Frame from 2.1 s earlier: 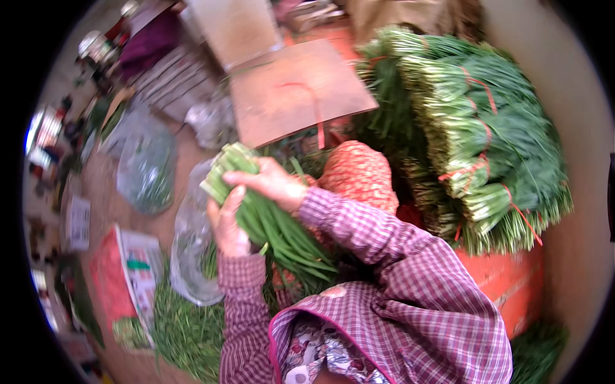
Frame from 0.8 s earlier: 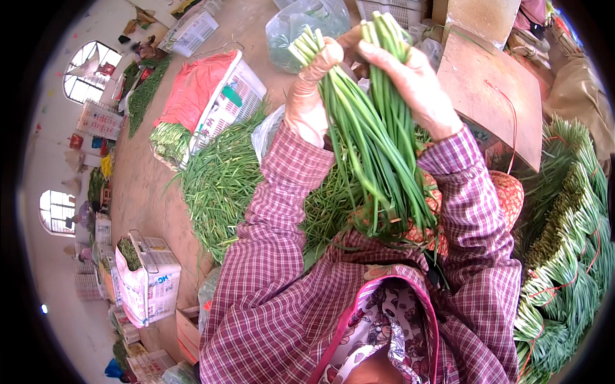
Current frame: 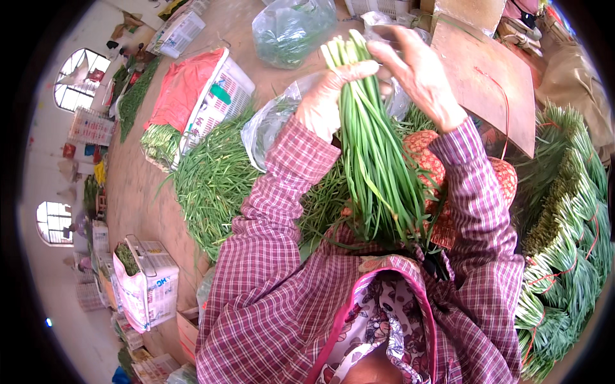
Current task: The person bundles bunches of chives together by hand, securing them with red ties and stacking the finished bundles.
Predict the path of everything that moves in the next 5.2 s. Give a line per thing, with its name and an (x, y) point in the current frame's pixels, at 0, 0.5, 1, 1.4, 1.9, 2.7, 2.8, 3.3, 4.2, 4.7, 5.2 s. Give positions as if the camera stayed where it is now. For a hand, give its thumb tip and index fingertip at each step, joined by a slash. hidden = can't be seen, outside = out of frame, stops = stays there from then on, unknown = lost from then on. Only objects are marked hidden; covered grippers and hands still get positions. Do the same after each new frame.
bunch of green chives: (372, 134) (333, 84) (326, 81) (303, 84) (306, 99) (306, 89) (305, 87) (304, 87) (311, 84) (306, 90) (297, 91)
left hand: (364, 64)/(370, 53) (317, 4)/outside (305, 3)/outside (322, 31)/(319, 16) (272, 24)/(271, 18) (295, 20)/(293, 13) (300, 22)/(297, 13) (261, 22)/(261, 15) (268, 21)/(266, 14) (307, 29)/(308, 20) (266, 29)/(266, 20)
right hand: (373, 51)/(380, 35) (349, 84)/(357, 80) (328, 84)/(337, 75) (367, 81)/(359, 84) (336, 101)/(341, 96) (329, 81)/(326, 86) (337, 76)/(329, 87) (355, 114)/(357, 115) (352, 114)/(359, 109) (393, 129)/(401, 134) (386, 147)/(387, 99)

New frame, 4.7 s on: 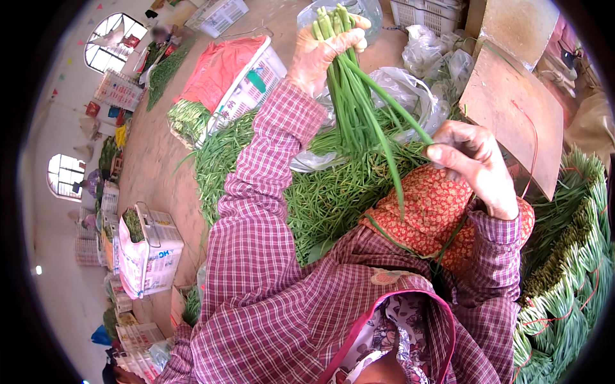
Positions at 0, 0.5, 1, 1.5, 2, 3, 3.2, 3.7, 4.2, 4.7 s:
bunch of green chives: (351, 96) (340, 95) (368, 64) (401, 48) (408, 55) (442, 87) (438, 83) (440, 91) (442, 104) (453, 111)
left hand: (362, 35)/(362, 26) (318, 26)/(319, 17) (315, 5)/outside (275, 28)/(274, 13) (348, 32)/(345, 18) (280, 48)/(274, 37) (337, 52)/(318, 21) (312, 41)/(313, 34) (388, 62)/(386, 41) (306, 35)/(301, 28)
right hand: (431, 153)/(437, 159) (421, 169)/(429, 122) (375, 98)/(396, 48) (421, 89)/(433, 48) (425, 98)/(434, 61) (447, 126)/(442, 99) (446, 131)/(441, 112) (448, 139)/(441, 117) (445, 145)/(437, 125) (460, 154)/(450, 139)

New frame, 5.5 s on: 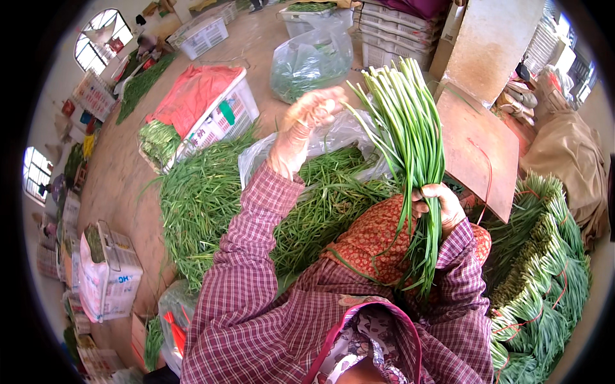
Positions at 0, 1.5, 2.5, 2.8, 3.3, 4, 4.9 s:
bunch of green chives: (418, 149) (349, 174) (295, 106) (300, 109) (328, 105) (304, 109) (297, 70)
left hand: (330, 105)/(339, 97) (318, 95)/(340, 78) (227, 35)/(232, 32) (236, 28)/(238, 27) (325, 21)/(325, 15) (287, 20)/(287, 20) (218, 6)/(224, 12)
right hand: (425, 191)/(413, 187) (355, 204)/(343, 192) (333, 136)/(337, 126) (352, 142)/(358, 139) (327, 120)/(353, 81) (378, 172)/(382, 150) (371, 186)/(366, 183)

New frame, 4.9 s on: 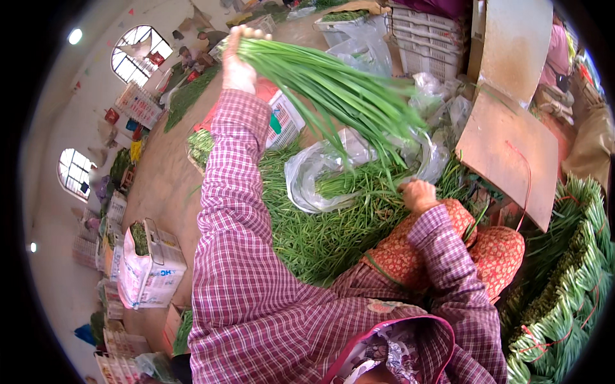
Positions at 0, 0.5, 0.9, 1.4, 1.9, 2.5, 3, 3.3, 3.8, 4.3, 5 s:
bunch of green chives: (322, 82) (302, 112) (304, 118) (312, 124) (323, 107) (350, 100) (455, 67) (568, 150) (554, 171) (528, 150) (525, 160)
left hand: (237, 28)/(245, 33) (204, 50)/(212, 50) (205, 53)/(208, 58) (212, 48)/(216, 50) (247, 30)/(262, 33) (274, 12)/(285, 20) outside (563, 91)/(549, 54) (514, 209)/(520, 185) (493, 197)/(498, 180) (336, 209)/(333, 205)
right hand: (406, 193)/(402, 190) (433, 143)/(434, 145) (419, 137)/(423, 136) (379, 150)/(387, 156) (382, 144)/(382, 143) (383, 135)/(386, 135) (396, 94)/(461, 31) unknown

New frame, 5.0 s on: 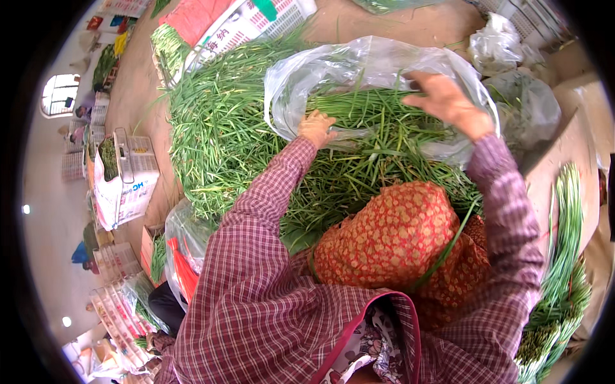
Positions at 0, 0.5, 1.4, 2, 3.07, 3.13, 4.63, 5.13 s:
thick bunch of untrimmed chives: hidden (377, 106) (394, 86) (402, 90) (509, 75) (506, 72) (259, 142) (311, 121)
left hand: (335, 135)/(333, 127) (324, 148)/(321, 146) (313, 137)/(303, 109) (403, 104)/(395, 75) outside outside (205, 129)/(294, 42) (311, 182)/(355, 117)
right hand: (407, 97)/(408, 75) (341, 123)/(337, 89) (400, 99)/(394, 87) (404, 113)/(407, 78) (558, 68)/(541, 43) (555, 64)/(534, 40) (337, 218)/(330, 152) (386, 158)/(480, 94)

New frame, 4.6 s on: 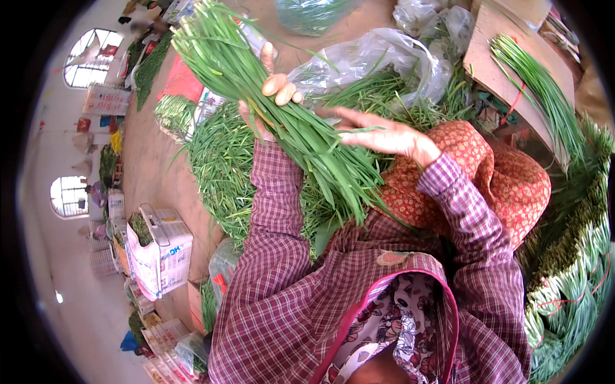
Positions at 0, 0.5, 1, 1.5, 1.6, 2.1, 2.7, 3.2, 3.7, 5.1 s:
thick bunch of untrimmed chives: (274, 110) (301, 93) (318, 106) (304, 119) (310, 119) (317, 118) (318, 116) (329, 116) (317, 119) (320, 132)
left hand: (240, 107)/(275, 52) (314, 122)/(328, 87) (320, 144)/(337, 108) (297, 165)/(310, 140) (295, 168)/(311, 141) (307, 162)/(320, 144) (316, 163)/(330, 137) (331, 159)/(334, 123) (321, 165)/(327, 129) (317, 174)/(333, 160)
right hand: (339, 136)/(323, 115) (342, 77)/(382, 31) (379, 48)/(381, 57) (433, 40)/(430, 35) (403, 44)/(409, 29) (413, 38)/(425, 30) (384, 67)/(391, 55) (357, 82)/(370, 72) (426, 47)/(434, 43) (395, 67)/(391, 60)

